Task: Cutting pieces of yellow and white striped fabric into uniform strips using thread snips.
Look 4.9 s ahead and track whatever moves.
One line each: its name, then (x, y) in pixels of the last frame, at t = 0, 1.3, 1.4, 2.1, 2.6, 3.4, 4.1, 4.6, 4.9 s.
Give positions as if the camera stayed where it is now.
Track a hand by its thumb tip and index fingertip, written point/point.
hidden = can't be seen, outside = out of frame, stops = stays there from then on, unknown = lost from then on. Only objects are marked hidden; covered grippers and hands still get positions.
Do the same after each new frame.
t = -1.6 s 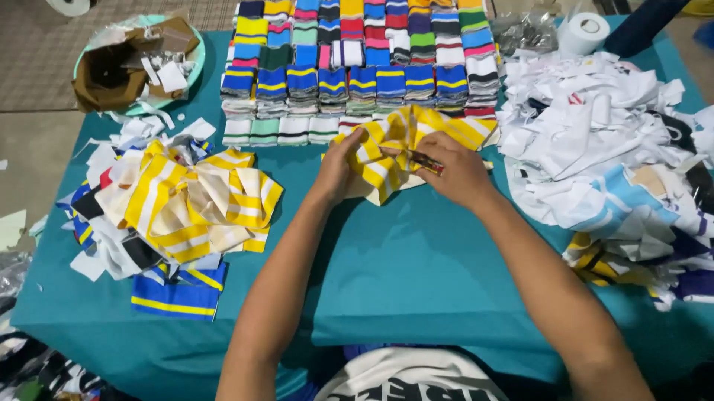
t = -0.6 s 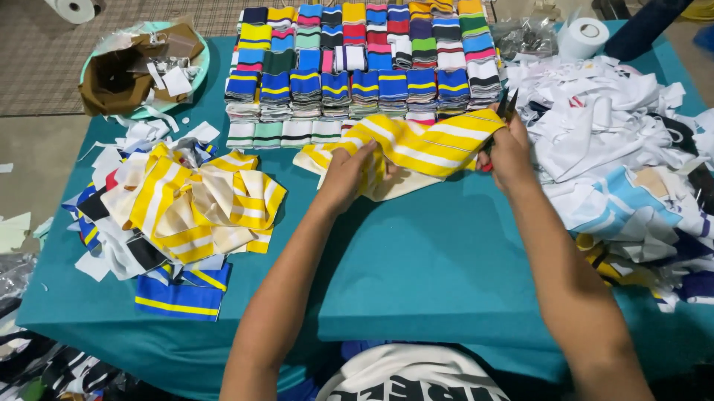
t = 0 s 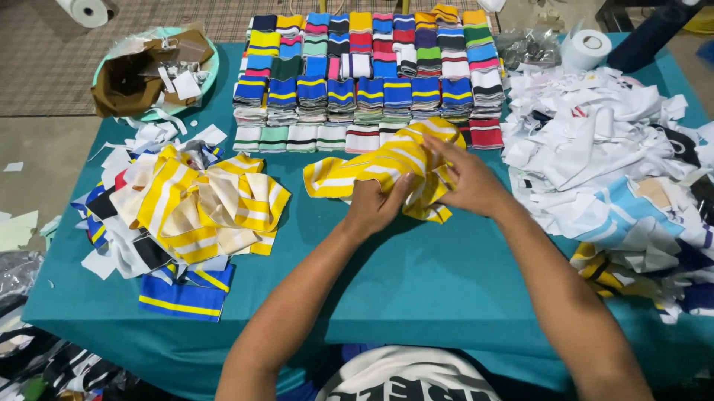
yellow and white striped fabric: (393, 167) (416, 173) (418, 184) (394, 155) (463, 171) (422, 180) (417, 166) (413, 173) (412, 169)
thread snips: hidden (470, 136) (475, 135) (535, 126) (593, 117) (531, 121) (414, 182) (421, 185) (421, 184)
left hand: (409, 179)/(403, 196) (374, 153)/(379, 167) (385, 160)/(386, 178) (421, 190)/(414, 194) (413, 177)/(428, 186) (381, 167)/(371, 163) (380, 171)/(369, 158) (394, 189)/(386, 169) (392, 186)/(382, 168)
right hand: (429, 195)/(420, 136) (473, 155)/(465, 130) (464, 171)/(454, 140) (470, 138)/(466, 120) (546, 103)/(545, 106) (514, 153)/(524, 123) (421, 164)/(410, 201) (423, 163)/(419, 193) (419, 170)/(420, 190)

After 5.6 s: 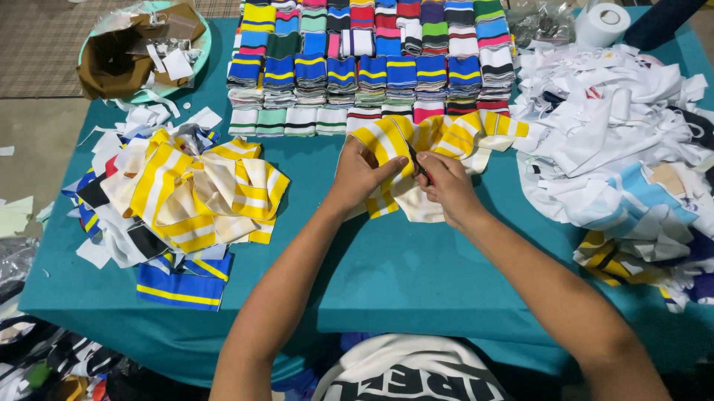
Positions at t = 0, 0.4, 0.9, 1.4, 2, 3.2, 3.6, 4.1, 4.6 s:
yellow and white striped fabric: (413, 150) (414, 149) (414, 150) (415, 152) (415, 155) (404, 161) stops
thread snips: (417, 165) (420, 166) (423, 167) (426, 167) (427, 167) (435, 152) (439, 150) (426, 170) (436, 158)
left hand: (401, 164)/(390, 140) (402, 171)/(390, 147) (413, 174)/(401, 146) (410, 182)/(401, 153) (416, 185)/(408, 148) (380, 136)/(379, 155) (381, 137)/(380, 153) (388, 146)/(388, 161) (373, 139)/(375, 154)
right hand: (418, 156)/(410, 170) (420, 153)/(409, 164) (421, 149)/(414, 170) (420, 148)/(419, 171) (421, 147)/(419, 172) (428, 158)/(427, 148) (433, 151)/(429, 144) (421, 163)/(420, 159) (428, 150)/(428, 147)

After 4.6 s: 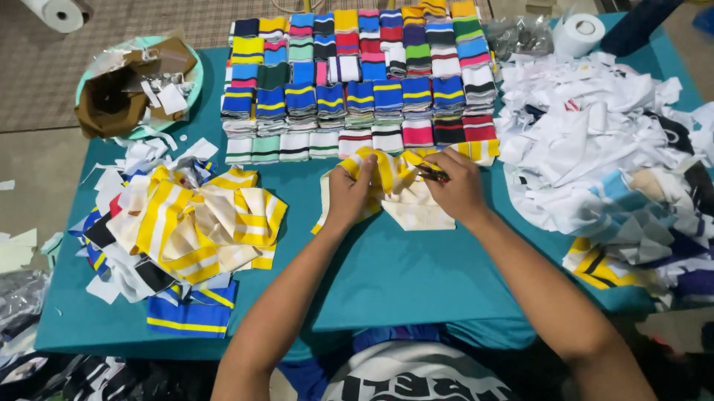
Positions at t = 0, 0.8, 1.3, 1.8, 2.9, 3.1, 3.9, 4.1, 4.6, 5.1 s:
yellow and white striped fabric: (398, 182) (395, 181) (406, 170) (407, 165) (415, 167) (428, 152) (408, 187) (404, 186) (397, 168) (402, 159)
thread snips: (431, 173) (426, 177) (447, 153) (490, 138) (506, 145) (575, 117) (467, 163) (463, 174) (455, 148) (405, 178)
left hand: (369, 159)/(371, 171) (361, 155)/(364, 165) (356, 156)/(359, 154) (370, 169)/(372, 148) (388, 168)/(391, 169) (392, 146)/(386, 147) (381, 159)/(375, 167) (392, 198)/(376, 195) (398, 165)/(372, 158) (387, 170)/(368, 152)
right hand: (422, 166)/(423, 163) (421, 177)/(420, 168) (438, 142)/(450, 151) (490, 136)/(490, 130) (515, 167)/(500, 142) (544, 131)/(544, 110) (450, 189)/(455, 157) (458, 185)/(454, 172) (439, 154)/(439, 142) (407, 175)/(407, 201)

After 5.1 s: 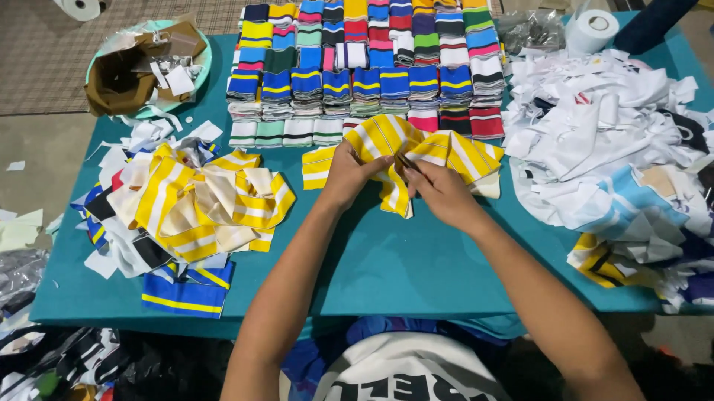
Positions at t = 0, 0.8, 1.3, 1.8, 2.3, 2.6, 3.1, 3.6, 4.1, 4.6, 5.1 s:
thread snips: (404, 167) (410, 177) (410, 170) (411, 171) (412, 168) (413, 169) (413, 168) (415, 168) (416, 166) (417, 166) (445, 157)
left hand: (386, 161)/(369, 143) (399, 165)/(377, 150) (397, 170)/(374, 153) (399, 168)/(373, 153) (397, 170)/(371, 154) (398, 175)/(375, 157) (401, 177)/(379, 158) (408, 184)/(385, 161) (406, 186)/(386, 166) (401, 188)/(384, 168) (365, 131)/(372, 155)
right hand: (406, 164)/(405, 191) (416, 158)/(405, 187) (418, 156)/(410, 188) (412, 155)/(413, 192) (416, 154)/(414, 190) (417, 154)/(415, 189) (418, 154)/(415, 188) (421, 152)/(416, 184) (423, 151)/(417, 183) (422, 149)/(419, 186) (445, 168)/(447, 155)

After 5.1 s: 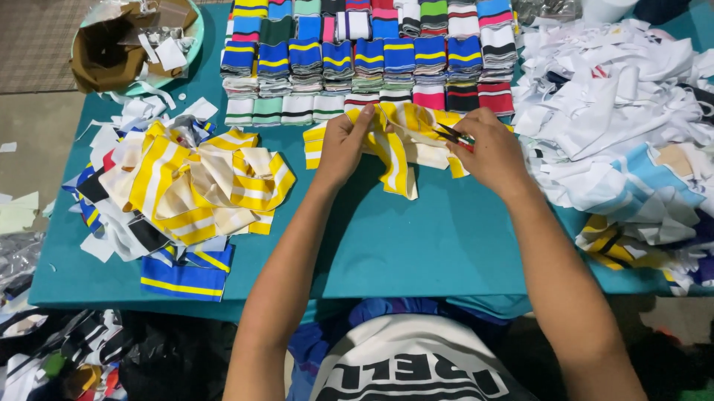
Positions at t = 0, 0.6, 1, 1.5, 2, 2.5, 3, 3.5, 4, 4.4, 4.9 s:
yellow and white striped fabric: (402, 136) (408, 154) (470, 96) (446, 129) (452, 133) stops
thread snips: (454, 135) (465, 160) (600, 78) (429, 129) (416, 152) (420, 154) stops
left hand: (371, 107)/(377, 133) (404, 140)/(399, 159) (399, 102)/(405, 112) (396, 129)/(386, 125) (386, 151)/(378, 135) (411, 153)/(398, 130) (413, 158)/(399, 133) (419, 158)/(401, 134) (422, 166)/(407, 135) (425, 167)/(405, 135) (419, 169)/(400, 138)
right hand: (454, 147)/(456, 133) (457, 174)/(451, 139) (567, 83)/(566, 63) (424, 129)/(419, 152) (432, 139)/(424, 170) (429, 134)/(426, 171) (424, 137)/(425, 169) stops

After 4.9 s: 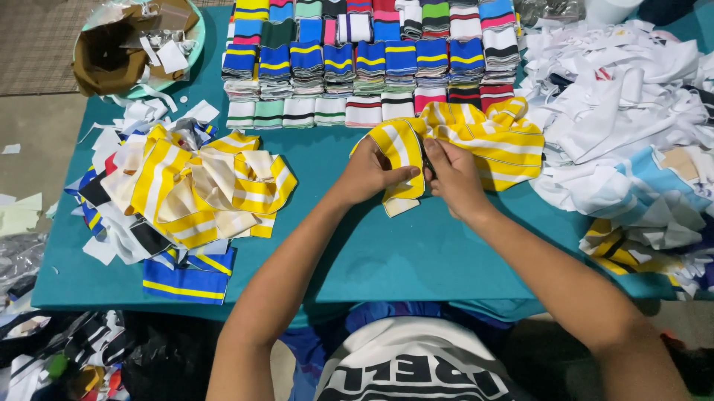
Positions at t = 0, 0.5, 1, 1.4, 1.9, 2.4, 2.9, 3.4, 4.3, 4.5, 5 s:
yellow and white striped fabric: (453, 137) (451, 137) (438, 142) (432, 118) (423, 124) (439, 133) (442, 134) (445, 134) (447, 135) (446, 135) (435, 130)
thread snips: (425, 156) (426, 157) (460, 147) (515, 110) (500, 105) (414, 157) (419, 155) (422, 153) (424, 154) (424, 153) (449, 141)
left hand: (420, 172)/(401, 140) (421, 177)/(403, 147) (376, 119)/(376, 143) (395, 138)/(388, 123) (372, 122)/(371, 124) (391, 145)/(380, 132) (408, 157)/(396, 136) (412, 161)/(400, 138) (415, 167)/(402, 139) (410, 172)/(400, 146) (401, 137)/(395, 123)
right hand: (427, 137)/(424, 167) (425, 137)/(423, 168) (449, 153)/(469, 126) (488, 120)/(503, 102) (486, 117)/(493, 87) (422, 145)/(418, 185) (422, 140)/(426, 175) (424, 139)/(425, 173) (426, 137)/(426, 170) (425, 137)/(425, 169) (427, 151)/(442, 137)

